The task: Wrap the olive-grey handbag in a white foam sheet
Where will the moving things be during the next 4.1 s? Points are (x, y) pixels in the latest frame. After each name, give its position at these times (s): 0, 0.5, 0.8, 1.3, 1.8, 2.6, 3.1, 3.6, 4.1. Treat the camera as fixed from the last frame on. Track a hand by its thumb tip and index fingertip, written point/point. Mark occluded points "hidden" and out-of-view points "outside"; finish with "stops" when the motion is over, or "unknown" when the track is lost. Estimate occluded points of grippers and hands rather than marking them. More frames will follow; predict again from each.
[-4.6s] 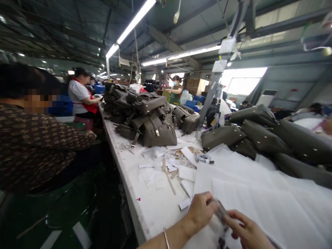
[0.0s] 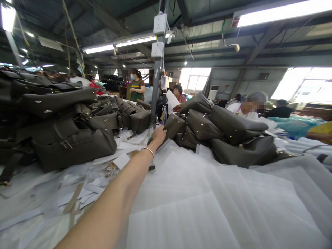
olive-grey handbag: (171, 129) (143, 98) (104, 63) hidden hidden hidden hidden hidden hidden
left hand: (167, 129)/(164, 127) (131, 88)/(130, 90) (18, 13)/(50, 35) unknown

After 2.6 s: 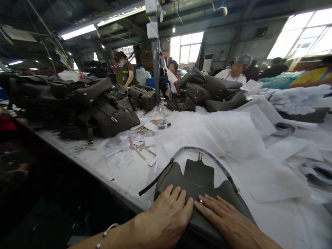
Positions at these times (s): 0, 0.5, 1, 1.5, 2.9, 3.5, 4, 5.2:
olive-grey handbag: (200, 201) (198, 194) (199, 198) (197, 195) (195, 193) (193, 199) (199, 200) (200, 204)
thin white foam sheet: hidden hidden hidden hidden (220, 229) (218, 196) (206, 190) (206, 194)
left hand: (187, 225)/(195, 200) (181, 207)/(187, 192) (192, 244)/(202, 209) (203, 224)/(207, 205) (176, 175)/(188, 180) (184, 182)/(180, 172) (166, 177)/(171, 167) (196, 208)/(201, 203)
right hand: (218, 237)/(197, 203) (204, 227)/(193, 203) (195, 216)/(192, 182) (201, 197)/(196, 180) (191, 185)/(187, 181) (237, 238)/(213, 207) (209, 209)/(188, 193) (205, 207)/(198, 207)

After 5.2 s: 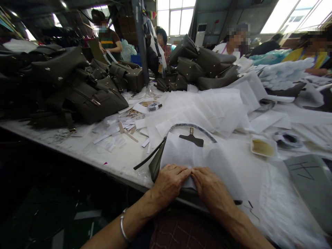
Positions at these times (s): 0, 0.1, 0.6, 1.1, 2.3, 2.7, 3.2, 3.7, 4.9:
thin white foam sheet: (196, 165) (196, 165) (193, 163) (196, 166) (194, 172) (194, 173) (193, 178) (193, 176) (193, 174)
left hand: (188, 176)/(192, 172) (187, 177)/(191, 173) (185, 178)/(187, 178) (186, 158)/(187, 157) (185, 147)/(178, 150) (184, 147)/(179, 149) (170, 146)/(178, 144) (192, 189)/(195, 179) (192, 198)/(192, 182)
right hand: (195, 175)/(189, 176) (195, 177)/(189, 179) (195, 171)/(191, 177) (192, 156)/(189, 154) (192, 145)/(196, 153) (195, 142)/(197, 134) (187, 159)/(192, 161) (187, 162)/(191, 160) (190, 171)/(191, 178)

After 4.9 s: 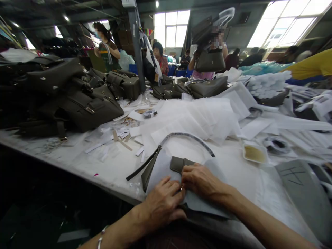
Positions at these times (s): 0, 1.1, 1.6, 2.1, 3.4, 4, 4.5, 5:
olive-grey handbag: (183, 183) (181, 181) (182, 179) (183, 183) (183, 178) (182, 178) (180, 177) (179, 175)
right hand: (184, 181)/(186, 188) (181, 182)/(183, 183) (186, 182)/(183, 183) (201, 183)/(196, 166) (197, 190)/(189, 176) (194, 175)/(188, 164) unknown

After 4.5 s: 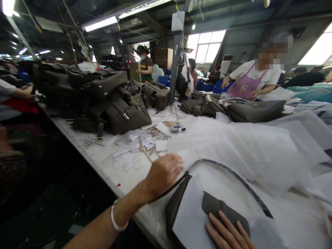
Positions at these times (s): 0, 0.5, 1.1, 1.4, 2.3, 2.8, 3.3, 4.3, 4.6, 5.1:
olive-grey handbag: (217, 230) (214, 226) (225, 241) outside (227, 246) (224, 242) (225, 242) outside (225, 246) outside
folded white foam strip: (163, 129) (162, 129) (243, 188) (233, 231) (221, 235) (221, 237) (221, 233) (226, 246) (224, 244) (220, 243)
left hand: (179, 168)/(182, 164) (164, 136)/(161, 132) (210, 184)/(219, 184) (205, 225)/(219, 234) (199, 228)/(209, 239) outside outside outside outside outside

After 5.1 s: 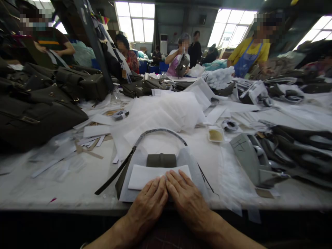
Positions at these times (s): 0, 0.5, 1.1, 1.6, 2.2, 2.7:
olive-grey handbag: (160, 178) (158, 170) (158, 168) stops
thin white foam sheet: (163, 180) (163, 180) (163, 180) (163, 180) (160, 165) (158, 165)
folded white foam strip: (160, 178) (158, 168) (158, 167) stops
small white tray with yellow contents: (215, 135) (215, 135) (214, 133) (206, 130) stops
left hand: (161, 198)/(168, 186) (158, 176)/(166, 164) (164, 180)/(169, 169) (165, 178)/(169, 168) (163, 174)/(168, 168) (165, 174)/(170, 167)
right hand: (171, 193)/(163, 181) (168, 178)/(163, 173) (214, 139)/(212, 135) (203, 134)/(204, 130) (179, 177)/(170, 168) (175, 171)/(174, 172)

